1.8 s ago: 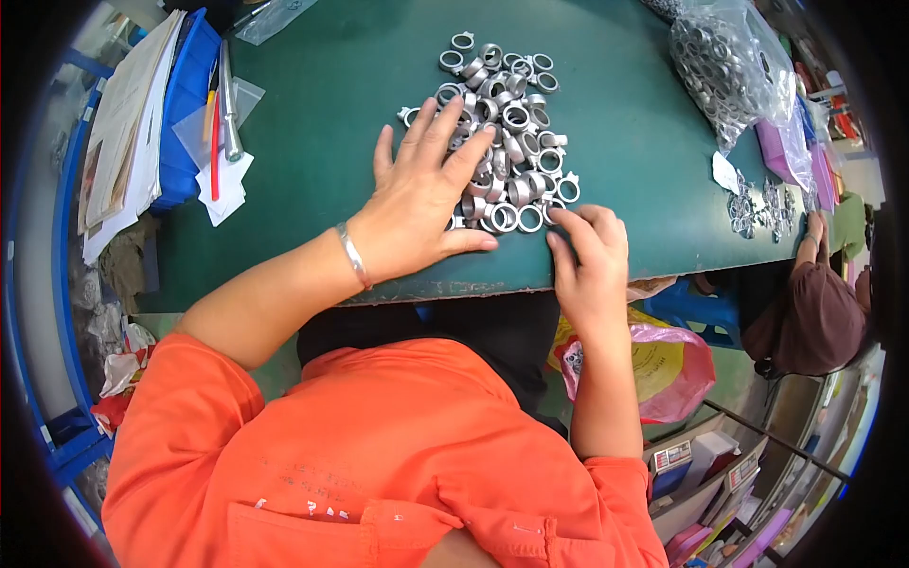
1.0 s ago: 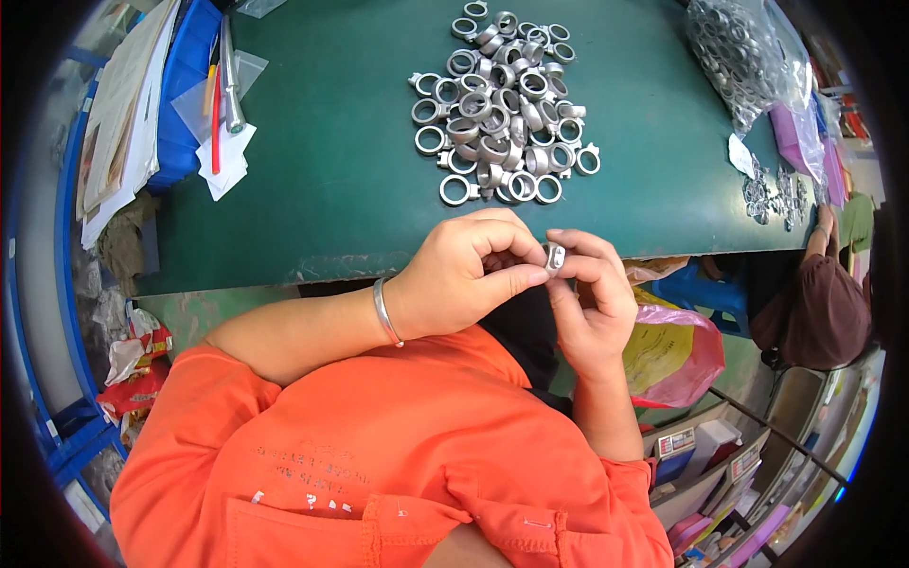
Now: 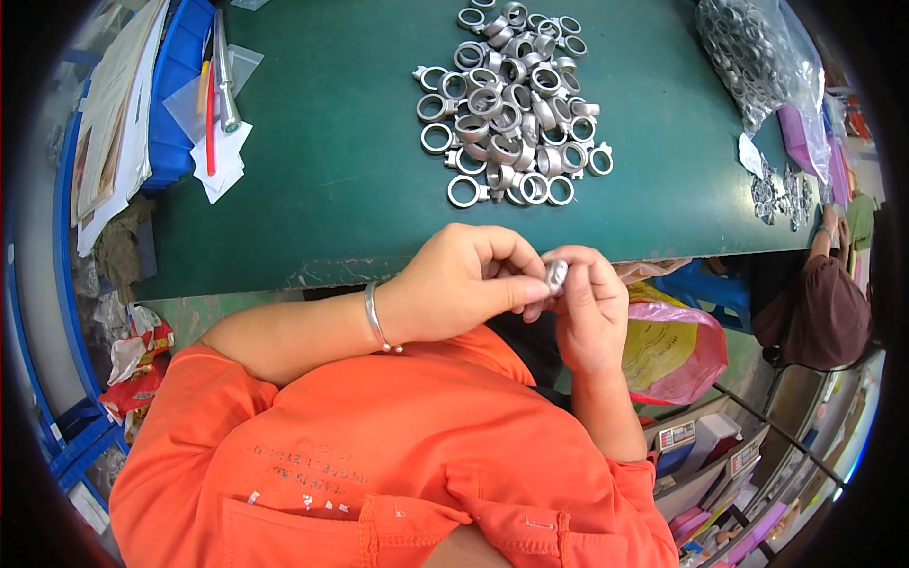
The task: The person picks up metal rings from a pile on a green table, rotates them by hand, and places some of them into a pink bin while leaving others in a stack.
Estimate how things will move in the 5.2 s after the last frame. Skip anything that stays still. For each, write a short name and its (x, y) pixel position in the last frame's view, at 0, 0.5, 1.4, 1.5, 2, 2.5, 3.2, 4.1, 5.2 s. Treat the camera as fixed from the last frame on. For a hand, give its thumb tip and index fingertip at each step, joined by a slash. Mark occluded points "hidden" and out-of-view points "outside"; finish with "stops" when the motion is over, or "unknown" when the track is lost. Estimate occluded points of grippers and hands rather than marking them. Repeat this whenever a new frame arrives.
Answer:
silver metal ring: (555, 275) (567, 274) (484, 246) (492, 248) (491, 277) (478, 289) hidden hidden hidden
silver metal ring: (560, 190) (560, 190) (567, 233) (556, 246) (553, 267) (499, 277) (485, 234) hidden hidden
silver metal ring: (534, 187) (534, 187) (534, 187) (534, 187) (534, 187) (534, 187) (543, 241) (500, 266) (482, 241)
silver metal ring: hidden hidden (519, 190) (519, 190) (519, 190) (519, 190) (519, 190) (519, 190) (545, 241)
left hand: (543, 290)/(544, 284) (537, 269)/(545, 272) (526, 252)/(528, 255) (536, 256)/(540, 252) (527, 284)/(533, 277) (515, 236)/(538, 250) (524, 243)/(529, 244) (506, 228)/(525, 240) (515, 260)/(519, 248)
right hand: (572, 265)/(549, 261) (559, 297)/(616, 254) (567, 256)/(576, 247) (559, 269)/(570, 260) (574, 257)/(550, 246) (560, 285)/(545, 275) (533, 265)/(544, 253) (554, 270)/(544, 267) (534, 265)/(576, 227)

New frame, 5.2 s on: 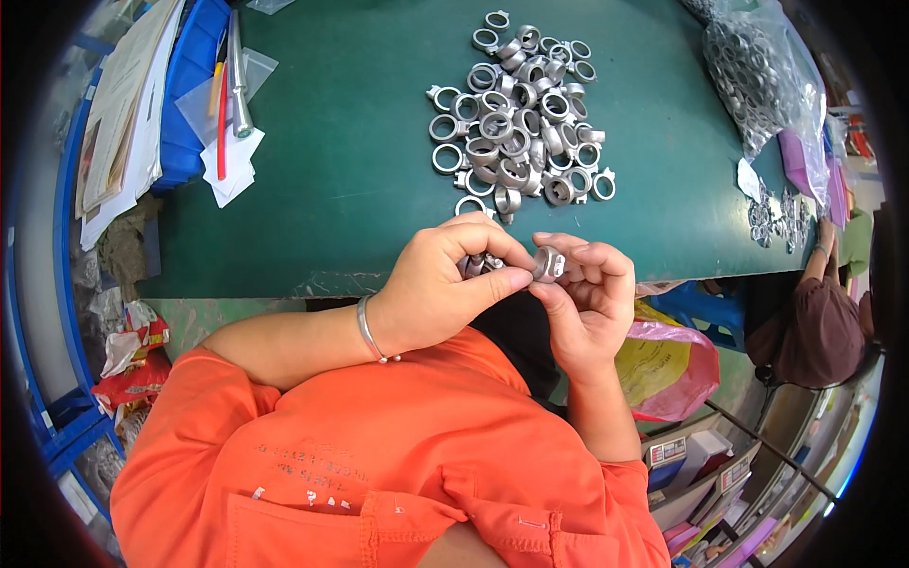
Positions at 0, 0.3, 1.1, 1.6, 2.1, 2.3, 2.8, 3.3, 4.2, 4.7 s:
silver metal ring: (548, 264) (549, 273) (477, 259) (484, 259) (480, 261) hidden hidden hidden hidden hidden
silver metal ring: (560, 190) (560, 190) (560, 207) (551, 255) (571, 265) (515, 308) (509, 297) (505, 304) hidden hidden
silver metal ring: hidden hidden hidden (552, 210) (552, 210) (552, 210) (559, 256) (542, 269) (538, 310) (639, 378)
left hand: (518, 280)/(522, 269) (521, 270)/(523, 264) (524, 262)/(529, 269) (533, 270)/(534, 265) (525, 260)/(525, 260) (528, 247)/(538, 287) (529, 268)/(527, 271) (533, 278)/(529, 277) (556, 298)/(573, 290) (558, 272)/(561, 267)
right hand: (536, 285)/(578, 250) (532, 285)/(570, 265) (560, 227)/(578, 214) (558, 261)/(565, 247) (584, 287)/(586, 254) (578, 303)/(559, 298) (552, 270)/(561, 261) (523, 297)/(546, 273) (591, 261)/(542, 236) (665, 380)/(651, 366)

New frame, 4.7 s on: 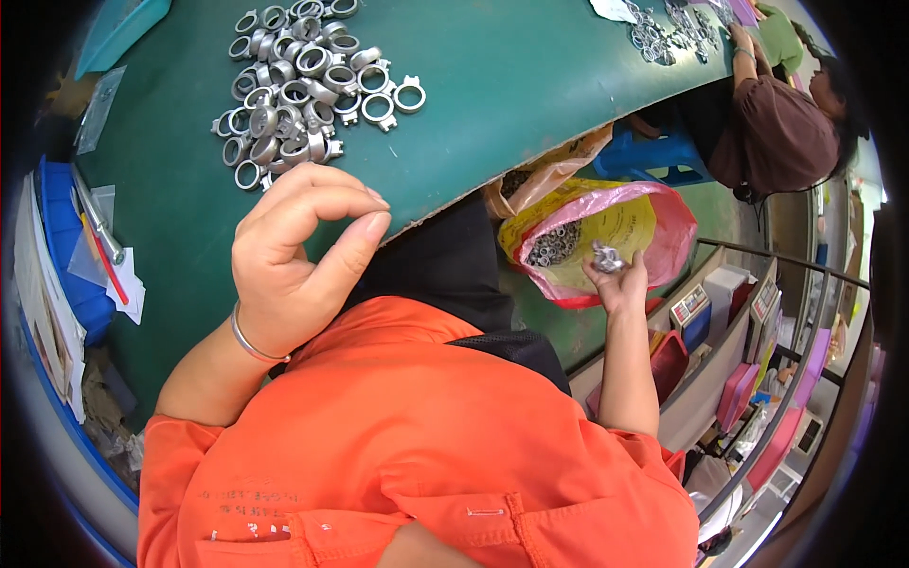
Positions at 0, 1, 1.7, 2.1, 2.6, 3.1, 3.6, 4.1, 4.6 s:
silver metal ring: (409, 97) (370, 178) (376, 181) (318, 206) (316, 210) (311, 219) (307, 233) hidden hidden
silver metal ring: (376, 108) (376, 108) (376, 108) (396, 111) (364, 186) (369, 182) (315, 216) (290, 196) (290, 216)
silver metal ring: hidden hidden hidden hidden hidden hidden hidden (353, 127) (357, 169)
left hand: (377, 217)/(372, 211) (360, 214)/(361, 194) (349, 205)/(358, 169) (353, 217)/(354, 212) (356, 208)/(361, 202) (355, 215)/(355, 198) (295, 160)/(348, 164) (328, 174)/(333, 160) (337, 199)/(335, 191)
right hand: (636, 246)/(615, 239) (386, 198)/(388, 188) (385, 196)/(384, 174) (405, 130)/(402, 110) (389, 188)/(377, 182) (381, 207)/(376, 153) (365, 199)/(353, 177) (363, 151)/(366, 130) (369, 166)/(355, 142)

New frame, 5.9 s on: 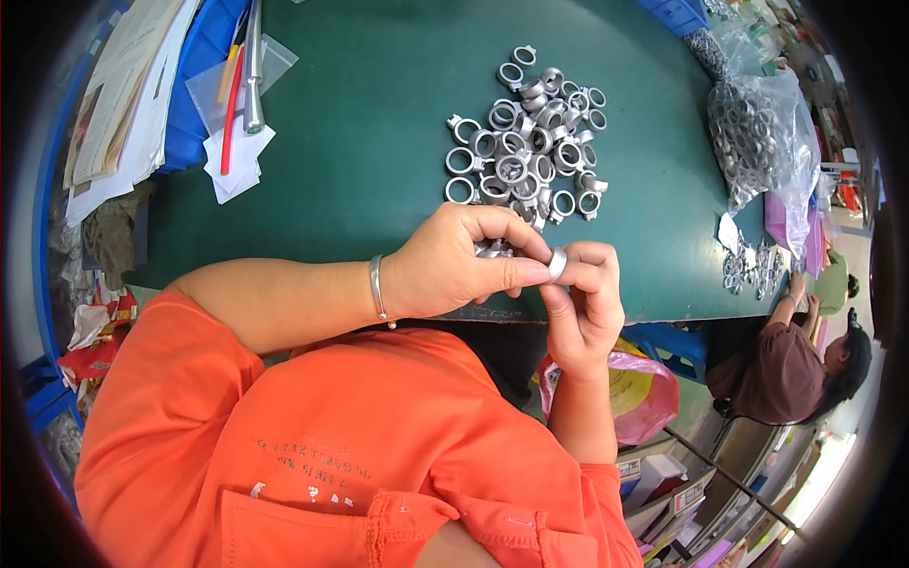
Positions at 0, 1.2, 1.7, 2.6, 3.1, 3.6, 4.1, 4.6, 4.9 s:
silver metal ring: (557, 264) (479, 288) (481, 290) hidden hidden hidden hidden hidden hidden
silver metal ring: hidden hidden hidden (552, 276) (551, 284) (547, 286) (690, 206) hidden hidden
left hand: (533, 272)/(540, 263) (526, 250)/(534, 259) (528, 258)/(528, 257) (530, 284)/(537, 270) (539, 273)/(542, 268) (528, 266)/(533, 270) (508, 266)/(513, 273) (519, 263)/(520, 269) (523, 260)/(525, 268)
right hand: (546, 280)/(554, 271) (563, 221)/(572, 205) (570, 237)/(563, 211) (533, 298)/(564, 267) (526, 304)/(564, 269) (525, 308)/(567, 271) (669, 227)/(694, 219) (716, 181)/(722, 171) (587, 222)/(598, 212)

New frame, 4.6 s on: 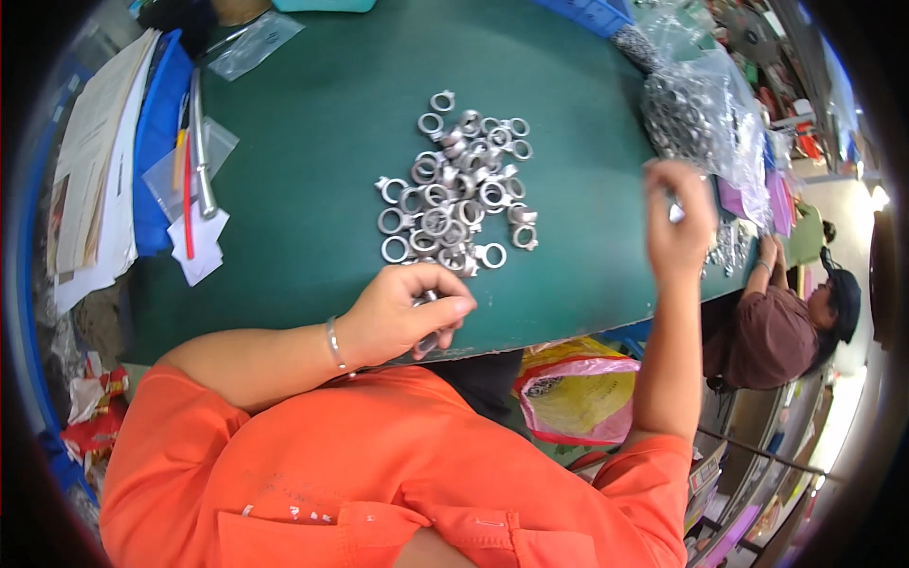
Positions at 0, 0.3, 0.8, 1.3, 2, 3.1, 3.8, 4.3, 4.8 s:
silver metal ring: (524, 237) (528, 236) (484, 300) (489, 307) (429, 324) (427, 310) (421, 295) hidden hidden
silver metal ring: (521, 214) (521, 214) (521, 214) (521, 214) (526, 214) (488, 307) (490, 286) (435, 316) (620, 393)
left hand: (462, 303)/(465, 308) (465, 300)/(469, 306) (473, 317)/(479, 305) (470, 320)/(477, 311) (453, 270)/(464, 285) (470, 323)/(475, 303) (466, 302)/(475, 283) (480, 304)/(478, 289) (462, 219)/(482, 167)
right hand: (650, 182)/(655, 171) (529, 249)/(536, 237) (489, 313)/(494, 303) (485, 322)/(523, 312) (533, 218)/(538, 204) (499, 311)/(507, 282) (489, 303)/(512, 271) (508, 261)/(466, 256) (642, 383)/(636, 379)

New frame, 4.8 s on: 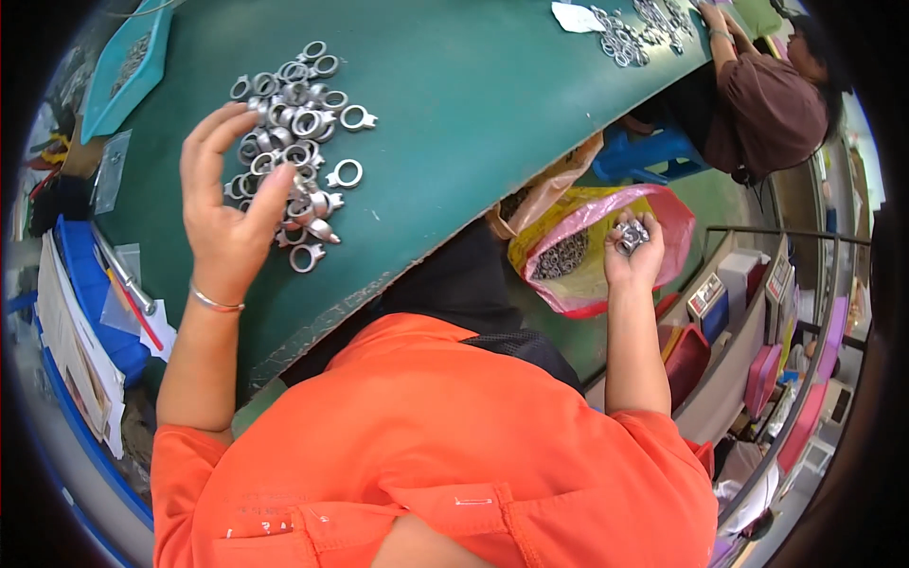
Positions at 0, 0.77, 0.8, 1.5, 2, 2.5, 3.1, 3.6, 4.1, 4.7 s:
silver metal ring: (347, 173) (360, 170) (366, 176) (331, 210) (304, 250) (288, 261) (298, 261) (299, 257) hidden hidden
silver metal ring: hidden (331, 183) (331, 183) (331, 183) (348, 178) (334, 219) (347, 225) (344, 226) (291, 246) (295, 260)
silver metal ring: hidden (328, 175) (328, 175) (328, 175) (328, 175) (328, 175) (328, 175) (328, 175) (338, 169) (345, 206)
left hand: (280, 170)/(258, 118) (322, 202)/(305, 181) (322, 208)/(312, 194) (328, 227)/(321, 200) (354, 229)/(359, 227) (344, 234)/(345, 226) (349, 234)/(361, 233) (353, 236)/(361, 226) (334, 220)/(342, 227) (351, 242)/(344, 222)
right hand: (651, 214)/(641, 212) (386, 181)/(385, 169) (388, 188)/(389, 177) (367, 221)/(356, 201) (369, 201)/(371, 183) (374, 237)/(367, 213) (376, 238)/(374, 201) (368, 238)/(366, 201) (359, 174)/(350, 166) (361, 237)/(347, 194)

